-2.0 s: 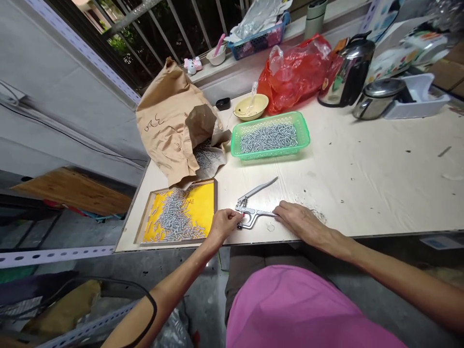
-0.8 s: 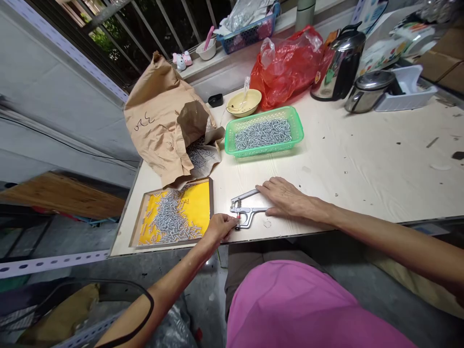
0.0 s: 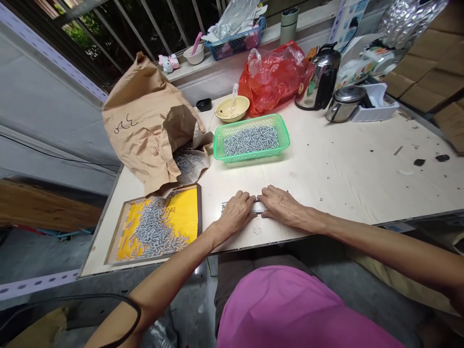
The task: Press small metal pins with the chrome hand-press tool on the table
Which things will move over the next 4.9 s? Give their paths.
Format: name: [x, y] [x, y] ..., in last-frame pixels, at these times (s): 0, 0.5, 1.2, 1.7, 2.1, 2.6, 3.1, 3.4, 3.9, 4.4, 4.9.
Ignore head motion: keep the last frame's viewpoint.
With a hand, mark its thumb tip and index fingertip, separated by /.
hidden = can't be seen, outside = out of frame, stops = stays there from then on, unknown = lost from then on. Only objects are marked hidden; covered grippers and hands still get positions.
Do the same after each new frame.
chrome hand-press tool: [254, 208] [254, 202] [237, 223] [234, 217] [233, 222] [235, 217] [239, 216] [238, 215] [239, 215] [238, 215] [247, 210]
small metal pin: hidden hidden hidden hidden hidden [214, 223] [227, 226] [228, 227] [229, 228] [228, 229] hidden
left hand: [257, 214]/[256, 202] [257, 207]/[255, 199] [272, 234]/[272, 221] [243, 229]/[244, 217] [168, 219]/[168, 221] [211, 222]/[212, 225] [228, 223]/[225, 226] [231, 224]/[225, 231] [231, 227]/[227, 231] [233, 225]/[227, 232] [256, 217]/[254, 199]
right hand: [264, 213]/[263, 205] [261, 205]/[260, 197] [230, 224]/[232, 224] [216, 192]/[215, 193] [245, 202]/[239, 195] [259, 221]/[256, 220] [259, 217]/[258, 218] [260, 217]/[259, 219] [258, 223]/[256, 211] [256, 218]/[253, 198] [259, 218]/[253, 200]

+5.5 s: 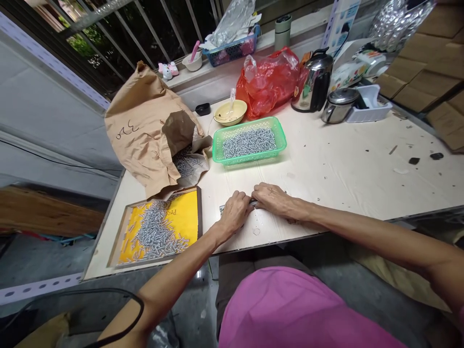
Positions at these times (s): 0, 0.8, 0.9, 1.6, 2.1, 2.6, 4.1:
chrome hand-press tool: [250, 203] [237, 224] [238, 223] [234, 226] [235, 221] [238, 217] [246, 209]
small metal pin: hidden hidden hidden hidden [188, 223] [228, 229] hidden
left hand: [253, 206]/[251, 202] [271, 234]/[269, 220] [269, 236]/[269, 220] [166, 229]/[170, 231] [187, 222]/[190, 223] [230, 225]/[229, 232] [248, 214]/[248, 214]
right hand: [257, 202]/[257, 201] [232, 227]/[234, 227] [229, 230]/[234, 232] [238, 167]/[234, 159] [258, 221]/[258, 223] [260, 219]/[260, 223] [251, 211]/[255, 211]

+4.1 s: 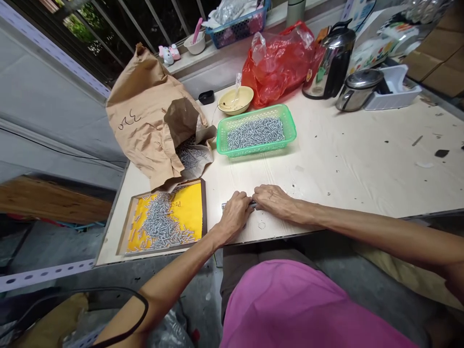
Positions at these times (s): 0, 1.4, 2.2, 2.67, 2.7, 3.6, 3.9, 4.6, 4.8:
chrome hand-press tool: [250, 203] [242, 214] [237, 218] [240, 213] [241, 213] [241, 214] [241, 213] [255, 208] [258, 206]
left hand: [252, 207]/[252, 207] [242, 228]/[247, 219] [172, 224]/[176, 228] [232, 221]/[230, 227] [233, 222]/[231, 228] [238, 224]/[233, 231] [233, 225]/[230, 235] [261, 221]/[260, 199] [264, 216]/[263, 202]
right hand: [256, 204]/[259, 205] [206, 203]/[208, 205] [260, 209]/[259, 210] [261, 218]/[261, 217] [261, 217]/[261, 217] [259, 223]/[246, 188] [259, 217]/[253, 199] [271, 220]/[263, 200] [269, 216]/[267, 203]

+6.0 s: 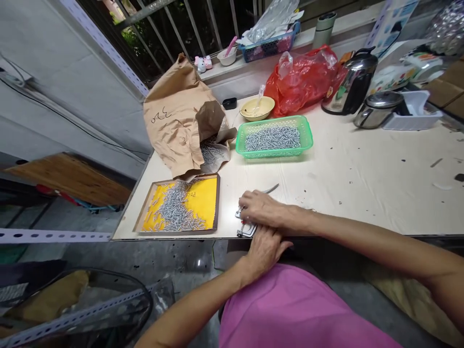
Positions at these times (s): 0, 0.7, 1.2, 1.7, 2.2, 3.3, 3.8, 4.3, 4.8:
chrome hand-press tool: [249, 220] [252, 217] [252, 216] [255, 214] [256, 213] [255, 213] [257, 212] [272, 207] [273, 202]
left hand: [292, 245]/[289, 226] [213, 212]/[213, 213] [195, 216]/[195, 220] [247, 217]/[243, 224] [247, 223]/[243, 227] [247, 226]/[243, 229] [252, 223]/[250, 215] [274, 218]/[278, 199] [274, 205]/[271, 202]
right hand: [249, 217]/[250, 217] [262, 139]/[262, 137] [270, 210]/[267, 210] [275, 220]/[273, 220] [276, 219]/[274, 220] [272, 223]/[265, 193] [272, 218]/[265, 202] [283, 217]/[278, 203] [278, 201]/[279, 201]

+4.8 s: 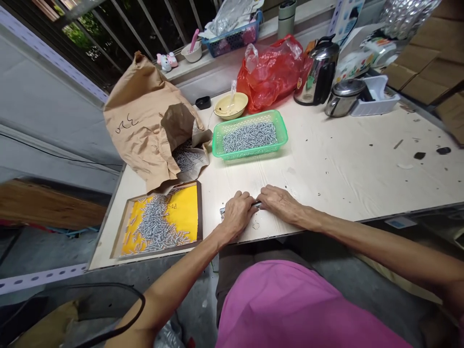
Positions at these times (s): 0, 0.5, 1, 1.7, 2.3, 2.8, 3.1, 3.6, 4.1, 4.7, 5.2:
chrome hand-press tool: [254, 205] [236, 214] [235, 217] [227, 225] [227, 225] [237, 213] [238, 212] [238, 212] [238, 213] [248, 209] [251, 206]
left hand: [257, 208]/[254, 205] [276, 232]/[273, 218] [274, 237]/[273, 223] [164, 223]/[165, 224] [159, 221]/[163, 223] [226, 221]/[226, 226] [229, 222]/[228, 229] [230, 224]/[225, 231] [233, 225]/[224, 233] [252, 219]/[253, 200] [255, 214]/[252, 202]
right hand: [260, 203]/[261, 203] [255, 185]/[258, 186] [223, 227]/[226, 230] [240, 171]/[240, 163] [212, 214]/[212, 215] [259, 217]/[261, 220] [262, 215]/[262, 220] [265, 216]/[262, 222] [258, 216]/[248, 187] [258, 218]/[249, 198] [261, 213]/[259, 201]

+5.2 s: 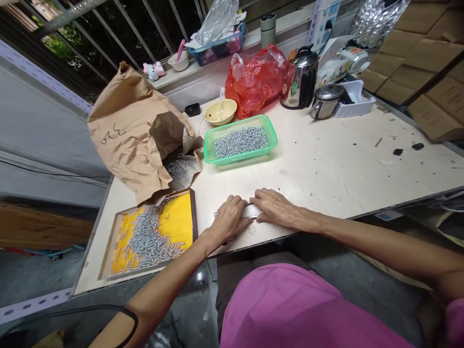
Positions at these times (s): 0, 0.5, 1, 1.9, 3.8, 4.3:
chrome hand-press tool: [247, 211] [246, 211] [233, 223] [230, 230] [230, 230] [231, 226]
small metal pin: hidden hidden hidden hidden [166, 246] [213, 232]
left hand: [252, 219]/[248, 207] [252, 218]/[247, 210] [271, 240]/[269, 225] [185, 242]/[189, 240] [166, 245]/[165, 244] [215, 230]/[214, 230]
right hand: [258, 218]/[255, 206] [255, 216]/[254, 208] [246, 192]/[248, 192] [228, 167]/[221, 152] [166, 240]/[164, 242] [244, 233]/[242, 228]

